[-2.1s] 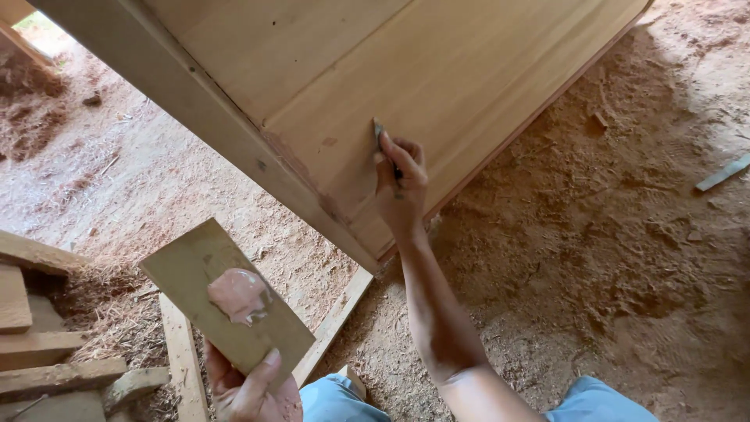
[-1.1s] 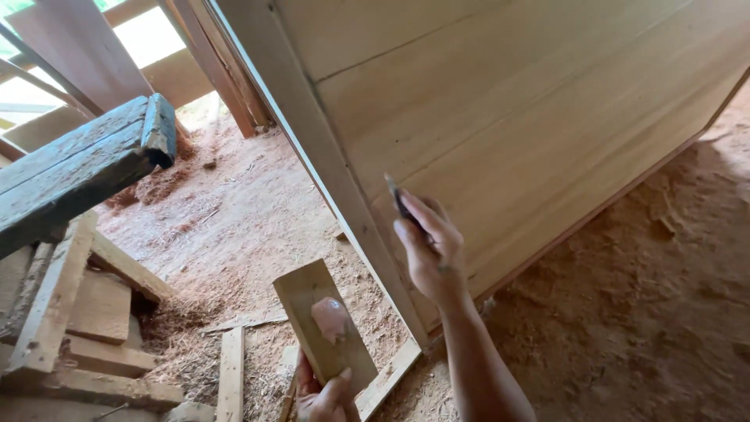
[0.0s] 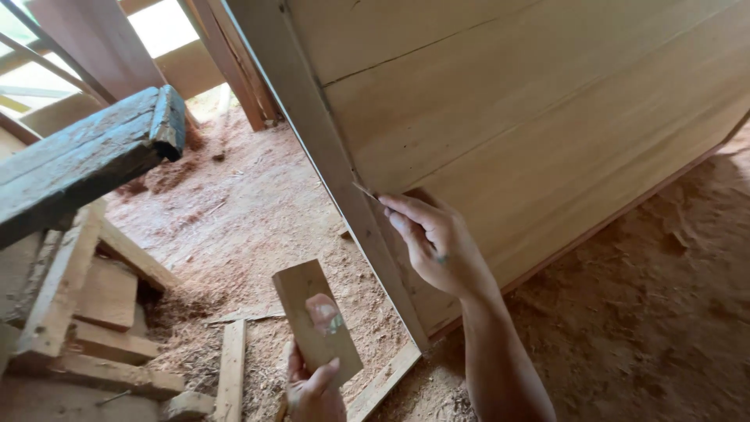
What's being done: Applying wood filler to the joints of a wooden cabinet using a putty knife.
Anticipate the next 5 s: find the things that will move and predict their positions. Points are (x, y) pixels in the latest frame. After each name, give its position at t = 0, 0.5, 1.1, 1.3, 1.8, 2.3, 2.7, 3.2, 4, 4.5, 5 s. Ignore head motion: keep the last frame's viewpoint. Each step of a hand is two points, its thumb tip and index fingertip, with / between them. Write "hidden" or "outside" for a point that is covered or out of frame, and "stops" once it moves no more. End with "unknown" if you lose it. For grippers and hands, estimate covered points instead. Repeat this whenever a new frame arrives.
small wooden board with pink filler: (318, 325) (295, 329) (321, 338) (305, 346) (323, 339) (316, 332) (318, 331) (320, 333) (312, 325) stops
long thin metal putty knife: (404, 218) (412, 283) (404, 319) (436, 308) (395, 330) (422, 305) (424, 290) (427, 298) (410, 211) (425, 224) (433, 213)
left hand: (333, 363)/(306, 325) (308, 376)/(290, 341) (326, 382)/(318, 343) (318, 394)/(311, 344) (324, 389)/(320, 351) (330, 385)/(309, 336) (335, 385)/(305, 338) (338, 386)/(306, 341) (328, 370)/(296, 328) (328, 370)/(293, 331) (332, 367)/(301, 325)
right hand: (395, 214)/(382, 197) (387, 291)/(378, 273) (377, 335)/(365, 328) (407, 316)/(393, 308) (375, 333)/(368, 328) (413, 305)/(396, 292) (410, 307)/(379, 306) (404, 327)/(375, 328) (398, 196)/(393, 174) (397, 202)/(389, 174) (419, 195)/(411, 172)

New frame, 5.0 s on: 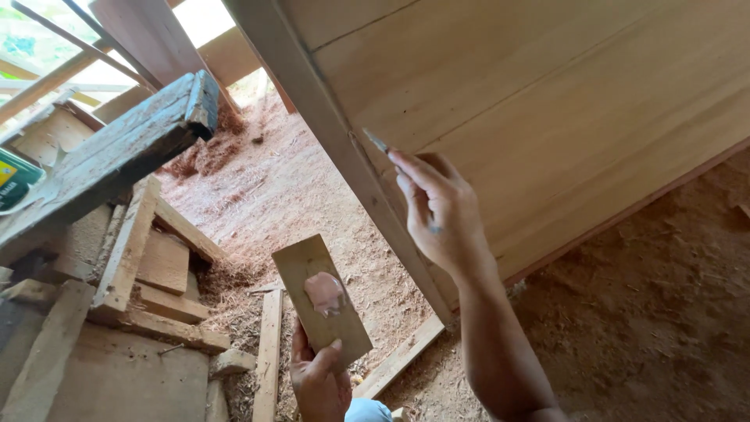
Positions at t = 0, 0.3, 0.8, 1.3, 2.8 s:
long thin metal putty knife: (420, 193) (432, 197) (412, 191) (438, 181) (429, 170)
right hand: (404, 175)/(393, 150) (392, 165)/(378, 144) (384, 182)/(369, 168) (392, 158)/(375, 140) (420, 164)/(409, 143)

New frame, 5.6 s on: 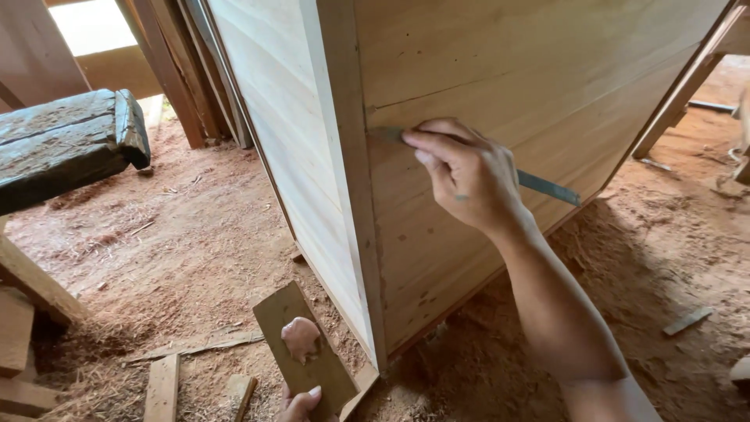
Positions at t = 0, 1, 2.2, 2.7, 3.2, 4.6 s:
small wooden board with pink filler: (305, 349) (296, 355) (285, 354) (294, 346) stops
long thin metal putty knife: (480, 165) (429, 285) (382, 327) (454, 200) (442, 142) (455, 149)
left hand: (316, 392)/(304, 362) (314, 399)/(293, 360) (315, 406)/(282, 362) (318, 396)/(288, 352) (321, 394)/(291, 351) (318, 394)/(284, 352)
right hand: (420, 141)/(411, 132) (409, 290)/(376, 278) (346, 349)/(322, 351) (437, 204)/(430, 191) (419, 132)/(406, 116) (425, 134)/(408, 128)

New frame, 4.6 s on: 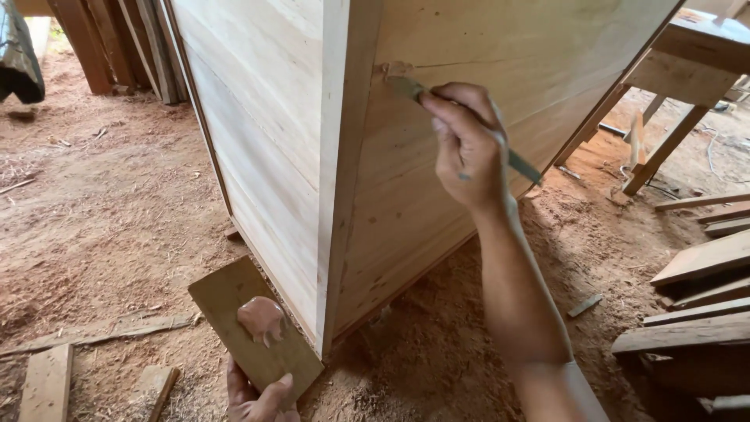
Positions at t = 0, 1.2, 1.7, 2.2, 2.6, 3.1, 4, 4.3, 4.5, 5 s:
long thin metal putty knife: (465, 128) (474, 112) (477, 110) (482, 117) (483, 110) (484, 108) (449, 112) (450, 112) (461, 105) (374, 275)
right hand: (435, 107)/(421, 99) (452, 97)/(438, 85) (453, 94)/(441, 79) (452, 96)/(438, 86) (456, 94)/(446, 83) (455, 90)/(440, 81) (437, 97)/(424, 84) (436, 95)/(425, 82) (439, 97)/(427, 81) (350, 278)/(333, 281)

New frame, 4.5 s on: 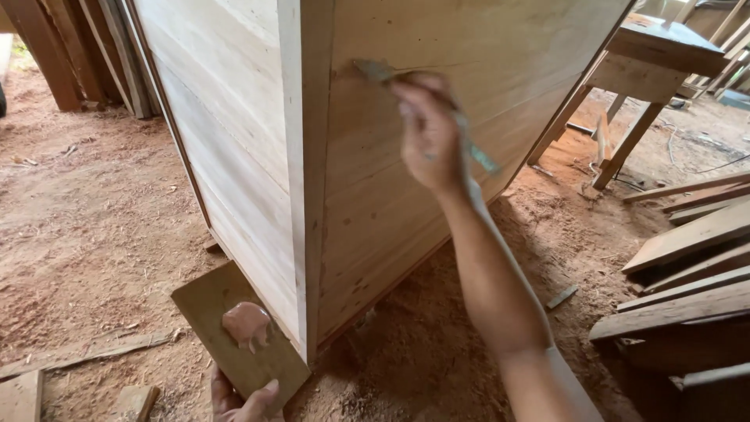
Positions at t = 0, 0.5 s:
small wooden board with pink filler: (240, 334) (224, 332)
long thin metal putty knife: (427, 113) (350, 278)
right hand: (406, 105)/(393, 90) (327, 282)/(309, 286)

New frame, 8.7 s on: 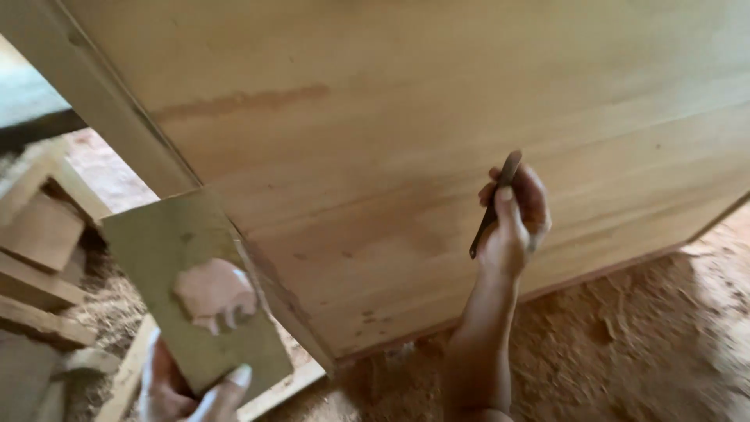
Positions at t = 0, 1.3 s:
small wooden board with pink filler: (197, 299) (260, 316)
long thin metal putty knife: (496, 204) (360, 327)
left hand: (245, 369)/(198, 311) (276, 389)/(228, 332)
right hand: (510, 186)/(520, 165) (311, 348)/(275, 339)

